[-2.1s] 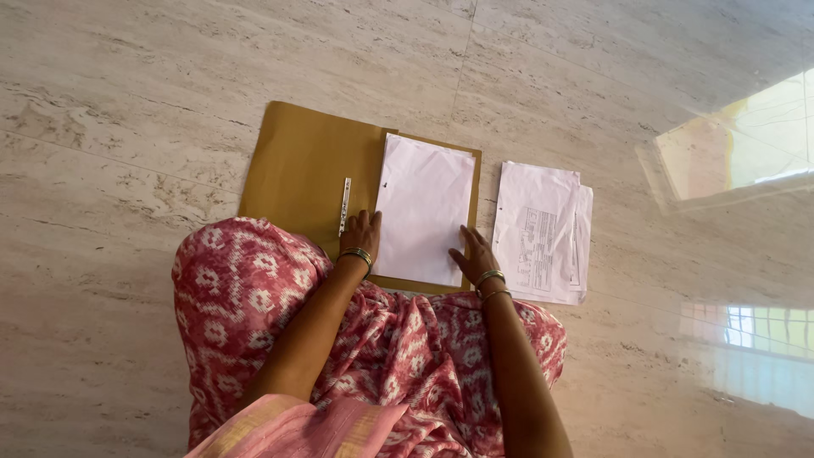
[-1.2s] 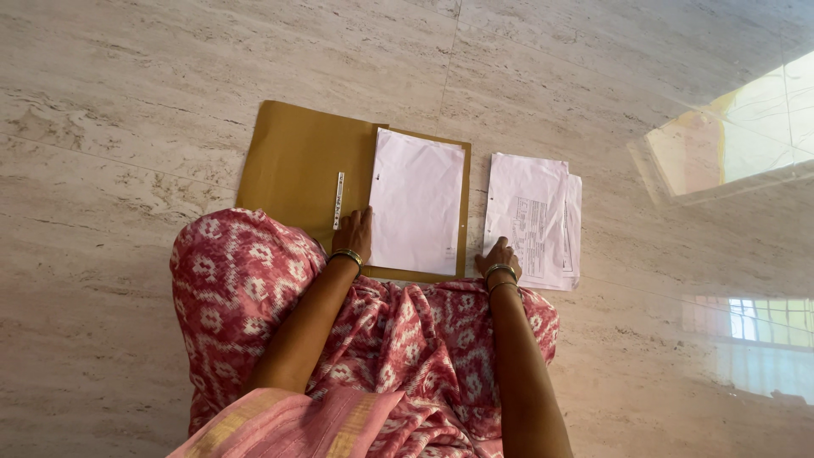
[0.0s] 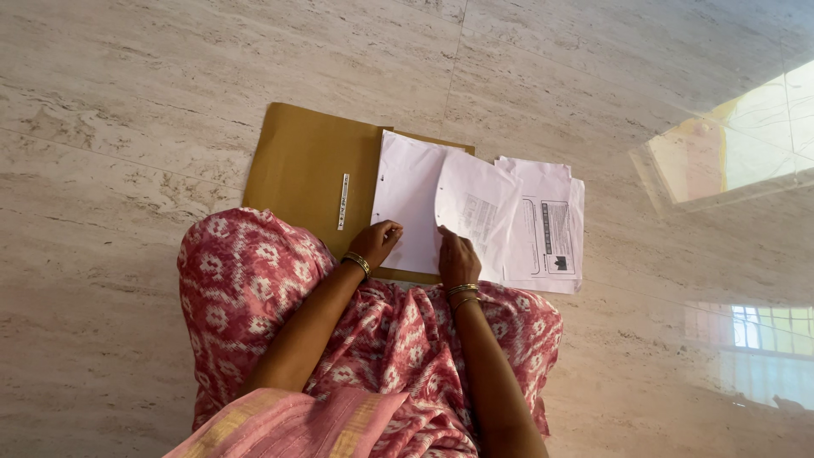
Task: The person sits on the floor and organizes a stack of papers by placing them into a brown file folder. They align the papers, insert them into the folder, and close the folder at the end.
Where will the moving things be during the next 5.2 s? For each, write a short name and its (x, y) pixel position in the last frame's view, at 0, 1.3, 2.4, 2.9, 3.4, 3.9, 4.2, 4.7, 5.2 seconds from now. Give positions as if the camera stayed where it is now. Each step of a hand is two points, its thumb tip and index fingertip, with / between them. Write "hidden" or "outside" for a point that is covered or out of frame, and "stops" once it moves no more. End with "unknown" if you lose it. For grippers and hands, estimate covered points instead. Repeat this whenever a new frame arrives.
paper sheet with printed table: (476, 215) (423, 208) (419, 210) (421, 205) stops
left hand: (402, 231)/(399, 230) (387, 223)/(380, 221) (381, 218)/(373, 210) (378, 218)/(373, 219) (378, 218)/(373, 216) (379, 218)/(373, 199) (377, 217)/(377, 182) (386, 212)/(381, 175) (387, 210)/(383, 174)
right hand: (444, 237)/(441, 232) (433, 265)/(462, 243) (449, 248)/(456, 249) (456, 243)/(460, 244) stops

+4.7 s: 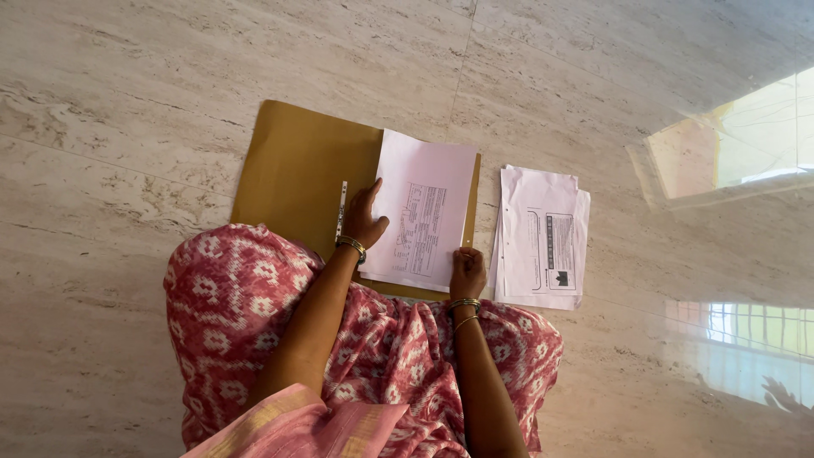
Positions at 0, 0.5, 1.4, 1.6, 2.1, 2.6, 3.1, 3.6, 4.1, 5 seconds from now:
left hand: (383, 219)/(379, 179) (384, 217)/(380, 179) (382, 205)/(377, 175) (381, 205)/(376, 179) (386, 207)/(383, 180) (390, 213)/(391, 186) (389, 208)/(380, 182) (391, 221)/(379, 199) (376, 235)/(375, 216) (378, 248)/(374, 230)
right hand: (457, 252)/(461, 251) (456, 252)/(459, 252) (450, 258)/(458, 249) (449, 258)/(458, 248) (449, 257)/(458, 248) (452, 257)/(458, 239) (448, 255)/(460, 237) (440, 262)/(455, 245) (436, 266)/(454, 247) (474, 259)/(498, 249)

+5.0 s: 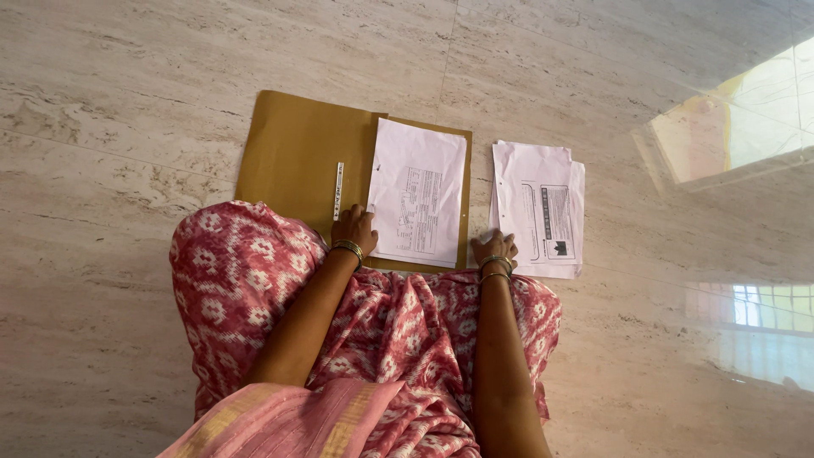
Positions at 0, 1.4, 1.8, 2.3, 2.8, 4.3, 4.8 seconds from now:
paper sheet with framed text and black logo: (534, 204) (417, 197) (413, 196) (414, 195) (415, 194) (408, 190) (408, 189)
left hand: (375, 233)/(371, 216) (384, 216)/(381, 218) (380, 219)/(373, 218) (377, 213)/(370, 213) (378, 208)/(369, 211) (369, 200)/(363, 198) (366, 198)/(360, 196)
right hand: (471, 241)/(495, 231) (377, 263)/(377, 235) (418, 239)/(428, 220) (445, 251)/(464, 232) (452, 248)/(462, 231) (447, 241)/(454, 236) (448, 241)/(453, 236)

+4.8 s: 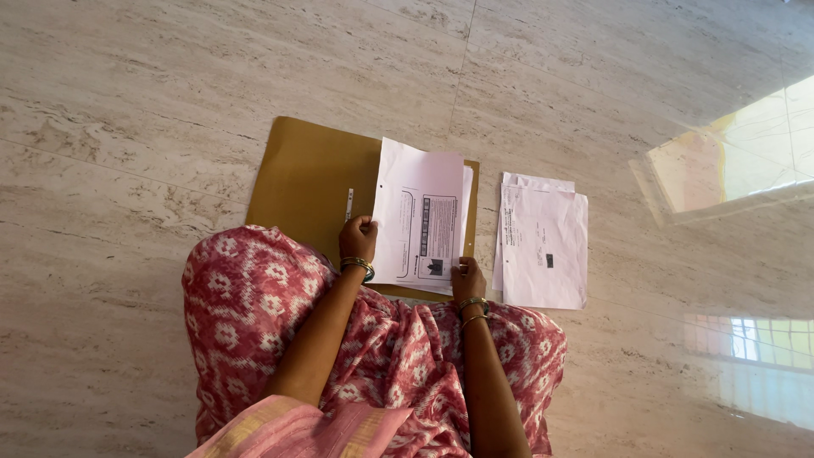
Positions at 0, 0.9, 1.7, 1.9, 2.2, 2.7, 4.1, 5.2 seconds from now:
paper sheet with small black rectangle: (544, 248) (544, 248) (544, 248) (544, 248) (544, 248) (544, 248) (531, 239) (433, 224)
left hand: (376, 222)/(370, 220) (386, 221)/(382, 205) (399, 212)/(391, 190) (398, 214)/(391, 191) (397, 212)/(387, 191) (395, 229)/(384, 211) (399, 245)/(395, 241) (400, 240)/(391, 240)
right hand: (454, 267)/(460, 262) (456, 271)/(462, 264) (456, 273)/(464, 252) (458, 272)/(464, 254) (457, 273)/(465, 255) (441, 278)/(462, 256) (475, 261)/(503, 240) (451, 280)/(477, 264)

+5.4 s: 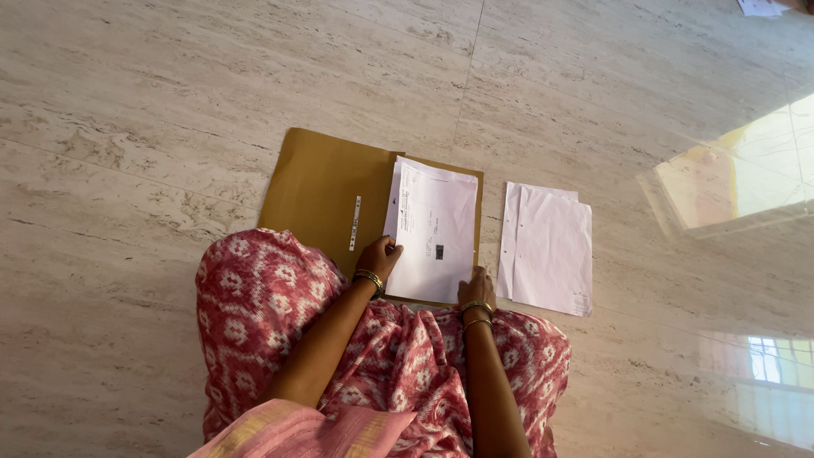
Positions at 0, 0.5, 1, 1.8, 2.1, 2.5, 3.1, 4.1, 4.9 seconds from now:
left hand: (402, 247)/(394, 248) (390, 233)/(382, 234) (390, 234)/(381, 229) (390, 239)/(386, 234) (391, 241)/(388, 235) (392, 239)/(388, 237) (394, 234)/(388, 238) (396, 229)/(389, 222) (403, 228)/(385, 191)
right hand: (460, 284)/(477, 269) (461, 269)/(468, 267) (461, 269)/(467, 266) (461, 270)/(467, 267) (463, 270)/(468, 267) stops

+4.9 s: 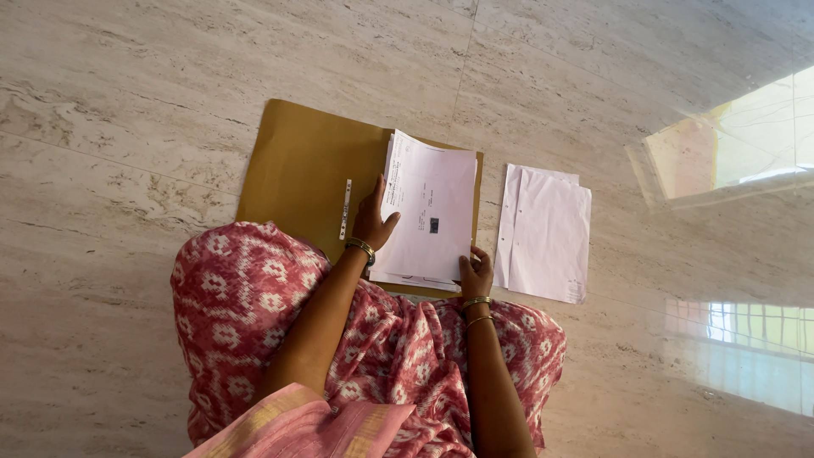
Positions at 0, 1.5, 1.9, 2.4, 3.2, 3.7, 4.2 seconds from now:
left hand: (398, 215)/(379, 174) (383, 249)/(381, 219) (381, 248)/(379, 219) (378, 246)/(378, 231) (384, 250)/(390, 239) (395, 253)/(391, 240) (396, 257)/(392, 239)
right hand: (464, 258)/(470, 249) (396, 284)/(395, 252) (442, 269)/(466, 243) (470, 261)/(492, 239) (508, 267)/(522, 254) (510, 259)/(532, 255) (512, 267)/(537, 251)

